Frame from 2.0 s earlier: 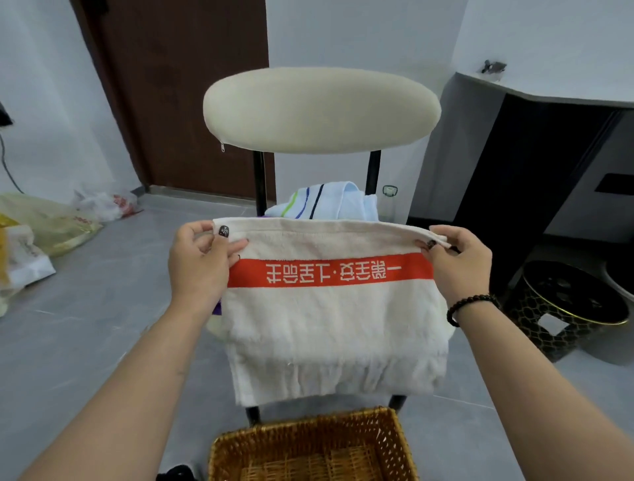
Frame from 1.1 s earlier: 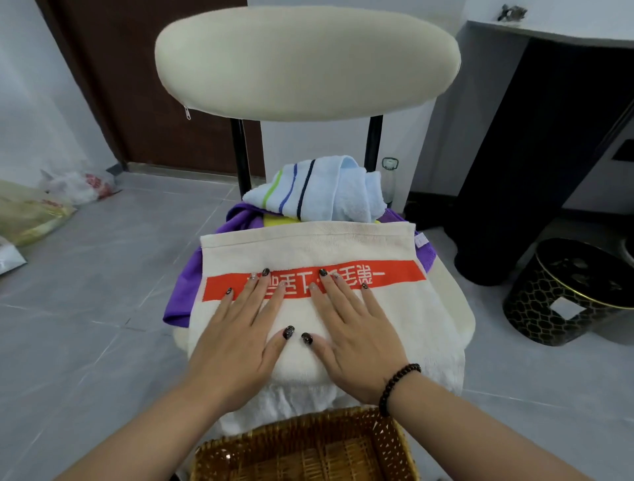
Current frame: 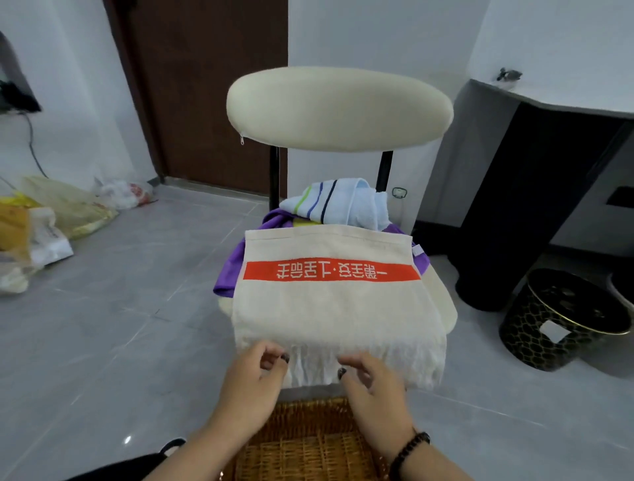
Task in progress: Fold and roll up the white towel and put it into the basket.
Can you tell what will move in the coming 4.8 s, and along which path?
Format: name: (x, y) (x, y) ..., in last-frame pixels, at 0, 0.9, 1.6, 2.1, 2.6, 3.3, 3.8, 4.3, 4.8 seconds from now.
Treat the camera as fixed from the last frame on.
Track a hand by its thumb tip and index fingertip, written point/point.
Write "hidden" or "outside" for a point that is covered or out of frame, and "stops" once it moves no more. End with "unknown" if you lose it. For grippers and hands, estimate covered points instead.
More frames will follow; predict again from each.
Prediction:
white towel with red printed band: (337, 305) (335, 304) (338, 330) (350, 281) (381, 208) (344, 280) (330, 239) (330, 272) (330, 283)
left hand: (286, 356)/(288, 357) (269, 381)/(273, 375) (239, 415)/(246, 421) (228, 273)/(237, 271) (186, 65)/(212, 61) (253, 222)/(264, 218) (251, 152)/(256, 150) (232, 274)/(239, 276) (231, 299)/(231, 308)
right hand: (339, 367)/(333, 356) (371, 364)/(369, 357) (440, 410)/(430, 410) (485, 288)/(471, 286) outside/(627, 84) (442, 224)/(431, 228) (430, 170)/(423, 169) (428, 279)/(422, 289) (430, 312)/(451, 319)

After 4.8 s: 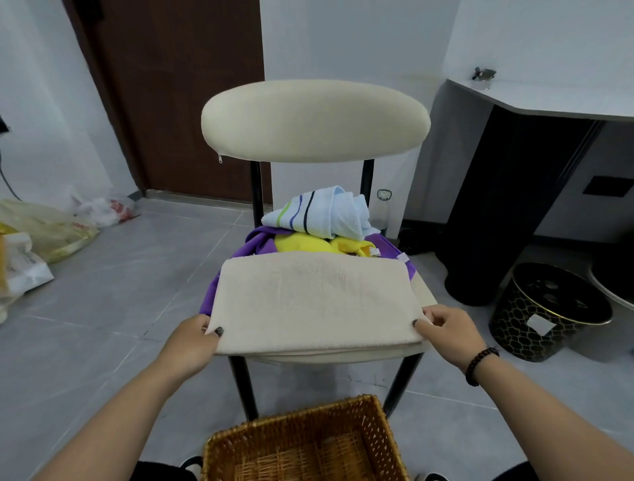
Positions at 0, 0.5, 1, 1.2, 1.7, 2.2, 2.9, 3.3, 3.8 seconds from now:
white towel with red printed band: (317, 303) (316, 306) (323, 315) (324, 316) (322, 312) (321, 319) (327, 319) (326, 299) (323, 265)
left hand: (217, 327)/(218, 337) (237, 314)/(225, 319) (237, 314)/(214, 320) (249, 300)/(234, 275) (291, 310)/(281, 272) (272, 299)/(258, 272) (253, 297)/(232, 287) (255, 332)/(240, 332) (309, 307)/(306, 298)
right hand: (418, 325)/(439, 332) (405, 311)/(419, 299) (414, 313)/(421, 321) (402, 294)/(405, 273) (310, 314)/(315, 275) (367, 289)/(385, 266) (394, 274)/(405, 271) (369, 205)/(371, 202) (283, 191)/(274, 171)

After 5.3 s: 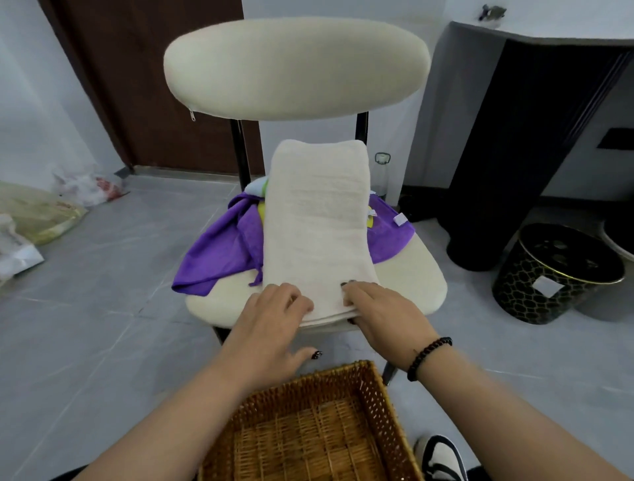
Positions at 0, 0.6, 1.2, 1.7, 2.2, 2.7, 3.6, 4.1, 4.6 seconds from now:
white towel with red printed band: (317, 233) (320, 233) (320, 228) (319, 224) (322, 227) (323, 225) (324, 227) (321, 250) (321, 249)
left hand: (312, 349)/(308, 313) (296, 302)/(302, 300) (284, 308)/(300, 296) (290, 299)/(297, 294) (302, 286)/(288, 299) (306, 271)/(276, 278) (300, 294)/(303, 283) (307, 294)/(310, 283) (308, 277)/(304, 281)
right hand: (359, 312)/(348, 305) (371, 295)/(360, 293) (371, 304)/(359, 300) (357, 292)/(357, 293) (360, 281)/(366, 295) (352, 270)/(371, 271) (351, 285)/(357, 285) (345, 277)/(362, 300) (341, 291)/(343, 284)

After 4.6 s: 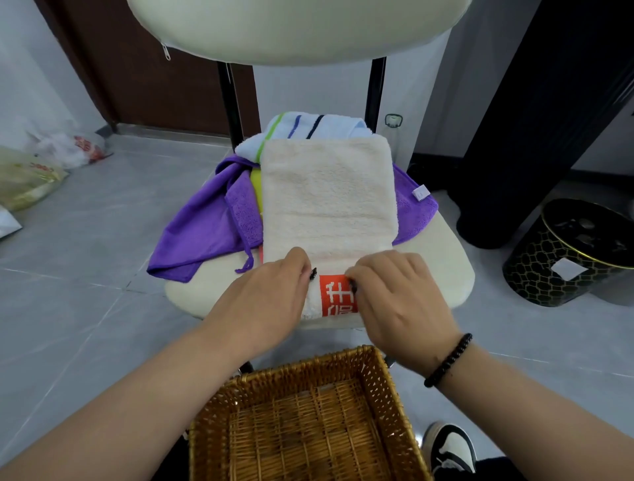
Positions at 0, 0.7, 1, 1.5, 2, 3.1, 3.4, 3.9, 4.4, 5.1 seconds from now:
white towel with red printed band: (329, 230) (328, 226) (324, 226) (321, 258) (320, 253) (316, 278) (325, 280) (319, 289) (315, 288) (301, 351)
left hand: (313, 266)/(308, 270) (312, 313)/(306, 272) (304, 293)/(299, 278) (317, 294)/(316, 279) (322, 290)/(320, 263) (337, 318)/(329, 299) (320, 345)/(305, 287) (322, 338)/(315, 305) (306, 319)/(263, 245) (307, 363)/(323, 323)
right hand: (354, 283)/(355, 273) (336, 258)/(353, 281) (339, 265)/(347, 267) (340, 267)/(356, 289) (344, 254)/(359, 272) (343, 268)/(353, 275) (336, 246)/(362, 278) (337, 279)/(351, 287) (337, 241)/(357, 277) (354, 298)/(357, 343)

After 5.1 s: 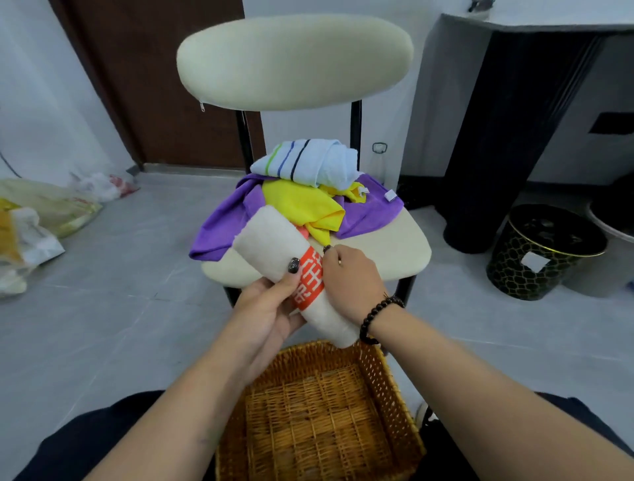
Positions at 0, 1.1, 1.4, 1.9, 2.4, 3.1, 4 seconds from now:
white towel with red printed band: (297, 275) (172, 373) (202, 376) (235, 386) (236, 397) (233, 394) (241, 378)
left hand: (299, 271)/(311, 260) (226, 322)/(232, 332) (244, 331)/(248, 345) (229, 364)/(224, 362) (229, 400)/(223, 393) (223, 399)/(223, 392) (240, 388)/(241, 388)
right hand: (331, 248)/(331, 269) (226, 383)/(224, 387) (238, 392)/(237, 399) (252, 419)/(254, 425) (249, 430)/(247, 431) (249, 427)/(243, 390) (272, 372)/(262, 354)

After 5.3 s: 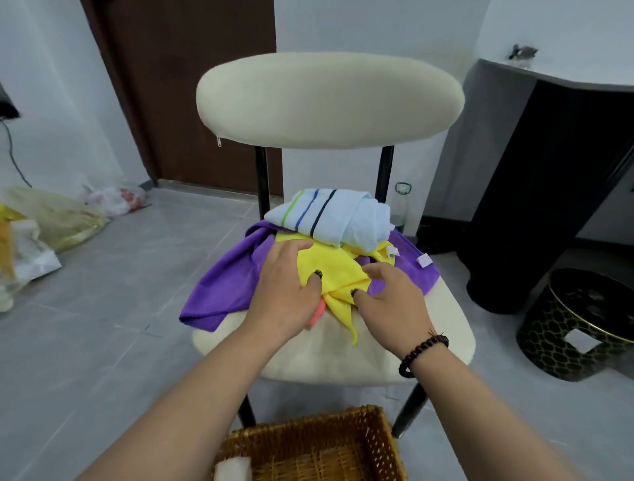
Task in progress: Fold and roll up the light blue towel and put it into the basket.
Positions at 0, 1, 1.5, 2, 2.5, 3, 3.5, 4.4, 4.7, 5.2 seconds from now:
light blue striped towel: (332, 216) (421, 148) (385, 302) (312, 375) (297, 451) (300, 452) outside (282, 448) outside (294, 440)
left hand: (314, 270)/(311, 239) (371, 120)/(366, 114) (340, 297)/(370, 292) (213, 312)/(237, 293) (278, 340)/(298, 329) (264, 342)/(263, 309) (319, 355)/(320, 356) (173, 289)/(172, 304) (326, 385)/(333, 369) (209, 289)/(221, 308)
right hand: (357, 290)/(361, 266) (407, 276)/(410, 255) (379, 283)/(378, 267) (362, 395)/(361, 387) (323, 372)/(313, 335) (356, 348)/(355, 334) (327, 391)/(330, 351) (351, 343)/(360, 367) (322, 348)/(323, 367) (342, 360)/(375, 388)

